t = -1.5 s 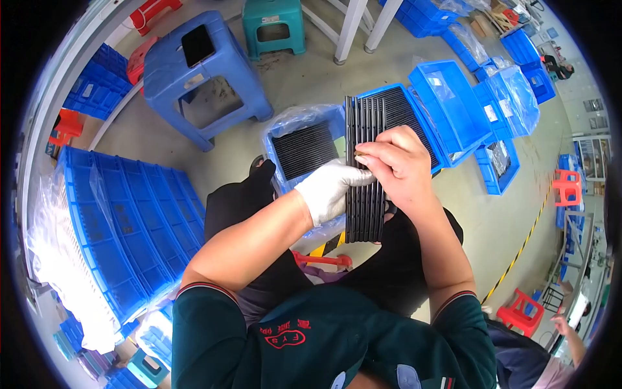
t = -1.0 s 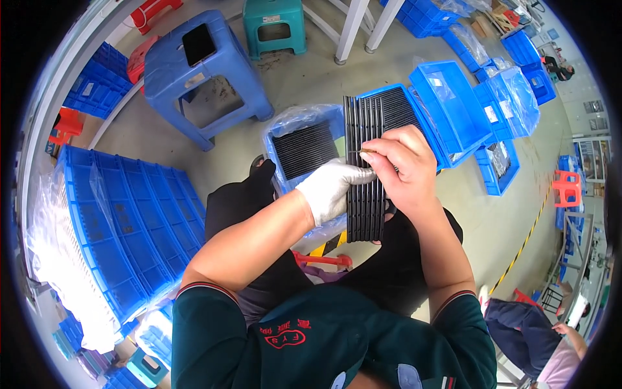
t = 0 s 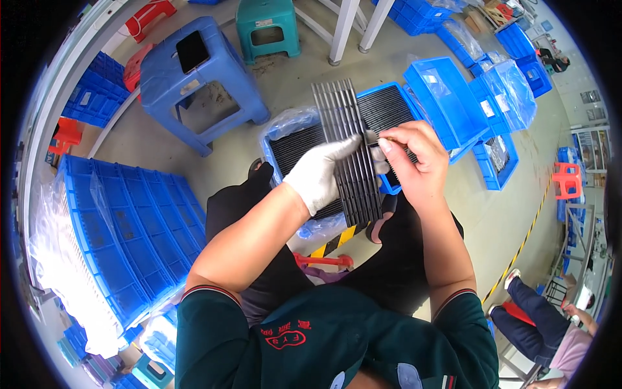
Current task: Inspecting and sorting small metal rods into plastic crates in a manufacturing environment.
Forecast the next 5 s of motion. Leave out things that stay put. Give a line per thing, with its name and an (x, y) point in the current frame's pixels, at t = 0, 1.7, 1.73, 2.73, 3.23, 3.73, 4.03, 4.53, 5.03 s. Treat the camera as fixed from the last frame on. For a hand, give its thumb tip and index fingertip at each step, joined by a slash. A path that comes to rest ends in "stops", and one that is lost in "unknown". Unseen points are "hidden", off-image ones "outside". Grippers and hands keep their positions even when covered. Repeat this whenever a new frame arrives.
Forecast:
bunch of black metal rods: (348, 153) (333, 144) stops
small metal pin tool: (375, 142) (357, 156) (357, 156) (357, 155) (358, 155) (351, 161) (353, 159) (345, 164) (350, 160)
left hand: (354, 135)/(374, 138) (343, 128)/(353, 123) (343, 128)/(353, 123) (342, 129)/(352, 122) (343, 129)/(355, 122) stops
right hand: (382, 144)/(387, 137) (363, 162)/(362, 155) (363, 162)/(363, 155) (364, 158)/(361, 150) (363, 160)/(362, 152) (358, 164)/(357, 157) (358, 164)/(357, 154) (354, 167)/(351, 161) (355, 166)/(353, 158)

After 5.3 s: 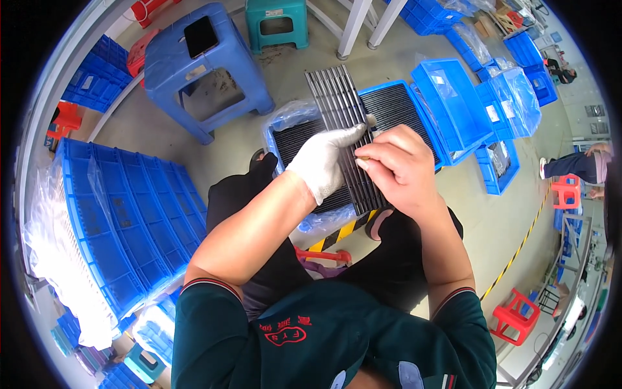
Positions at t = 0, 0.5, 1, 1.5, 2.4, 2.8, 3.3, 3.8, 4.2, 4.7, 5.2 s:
bunch of black metal rods: (347, 139) (347, 139) (347, 139) (346, 140) (364, 151) (373, 150) (392, 131) (398, 127) stops
small metal pin tool: (360, 158) (360, 154) (367, 154) (355, 161) (407, 219) (423, 240) (457, 224) (464, 215) stops
left hand: (357, 125)/(371, 121) (358, 124)/(371, 120) (357, 124)/(371, 120) (358, 127)/(370, 122) (372, 152)/(375, 147) (381, 153)/(379, 154) (394, 139)/(388, 135) (397, 129)/(395, 118) (394, 126)/(396, 118) (393, 121)/(396, 117) (395, 124)/(399, 122)
right hand: (368, 161)/(363, 153) (365, 161)/(365, 151) (368, 159)/(369, 150) (361, 164)/(360, 156) (390, 222)/(397, 215) (426, 248)/(432, 239) (461, 235)/(463, 225) (472, 227)/(469, 218) stops

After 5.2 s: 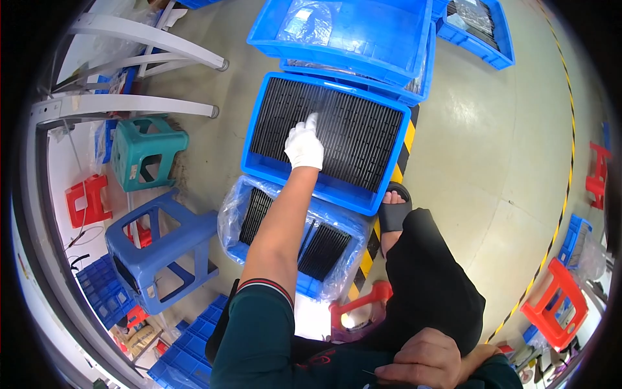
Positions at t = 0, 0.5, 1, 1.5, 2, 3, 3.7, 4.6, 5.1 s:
bunch of black metal rods: hidden hidden hidden hidden (313, 249) (315, 248) (311, 238) (284, 283) (295, 376)
small metal pin tool: (370, 372) (368, 375) (368, 383) (357, 387) (337, 388) (328, 384) hidden hidden (255, 388)
left hand: (310, 132)/(314, 120) (308, 129)/(305, 121) (269, 153)/(289, 149) (315, 210)/(302, 201) (314, 258)/(298, 247) (317, 256)/(307, 243) (308, 243)/(305, 239) (280, 282)/(286, 265) (296, 360)/(309, 339)
right hand: (395, 385)/(387, 369) (392, 383)/(384, 373) outside/(383, 380) outside/(366, 385) outside/(344, 385) (344, 386)/(335, 381) outside/(335, 386) (333, 356)/(334, 353) outside/(257, 381)

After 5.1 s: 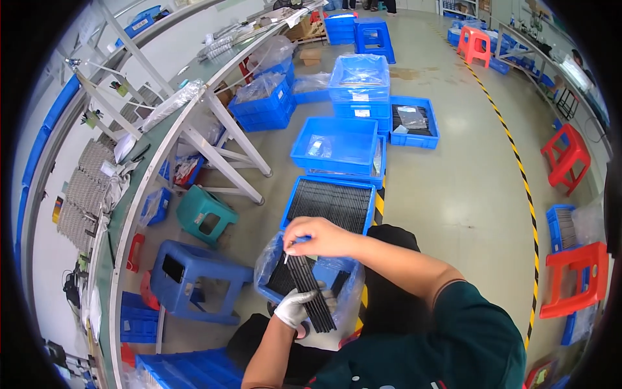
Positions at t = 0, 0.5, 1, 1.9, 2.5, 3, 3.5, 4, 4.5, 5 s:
bunch of black metal rods: (310, 292) (317, 299) (304, 281) (247, 248) (259, 260) (285, 273) stops
small metal pin tool: (287, 258) hidden hidden (260, 223) (271, 211) (259, 237) (263, 238) (268, 239) stops
left hand: (311, 292)/(321, 284) (319, 298)/(334, 295) (303, 276)/(315, 270) (239, 241)/(236, 231) (256, 255)/(261, 236) (281, 271)/(294, 253) (288, 273)/(302, 257) stops
right hand: (294, 254)/(291, 248) (293, 286)/(291, 287) (264, 239)/(261, 239) (268, 218)/(267, 218) (274, 205)/(272, 203) (264, 235)/(264, 232) (269, 253)/(266, 246) stops

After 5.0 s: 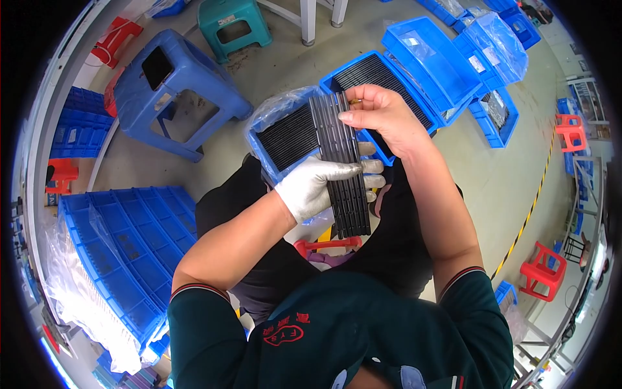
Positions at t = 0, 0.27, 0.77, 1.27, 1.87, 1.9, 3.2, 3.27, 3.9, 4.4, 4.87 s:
bunch of black metal rods: (343, 164) (339, 162) (326, 148) (325, 146) stops
small metal pin tool: (356, 101) (352, 104) (343, 111) (334, 119) (334, 122) (335, 120) (335, 117) (336, 117) (332, 123) hidden hidden
left hand: (355, 165)/(368, 147) (353, 162)/(364, 146) (340, 143)/(351, 130) (337, 142)/(346, 128) (338, 139)/(342, 127) (338, 138)/(343, 127) (339, 134)/(347, 124) (339, 133)/(348, 123) (337, 134)/(346, 126) (337, 140)/(342, 131) (331, 138)/(339, 130)
right hand: (343, 116)/(339, 99) (344, 107)/(341, 90) (346, 112)/(339, 105) (341, 122)/(337, 113) (336, 128)/(337, 119) (337, 127)/(339, 118) (339, 121)/(339, 112) (340, 121)/(338, 111) (340, 127)/(335, 118) (332, 135)/(331, 128) (334, 130)/(328, 121)

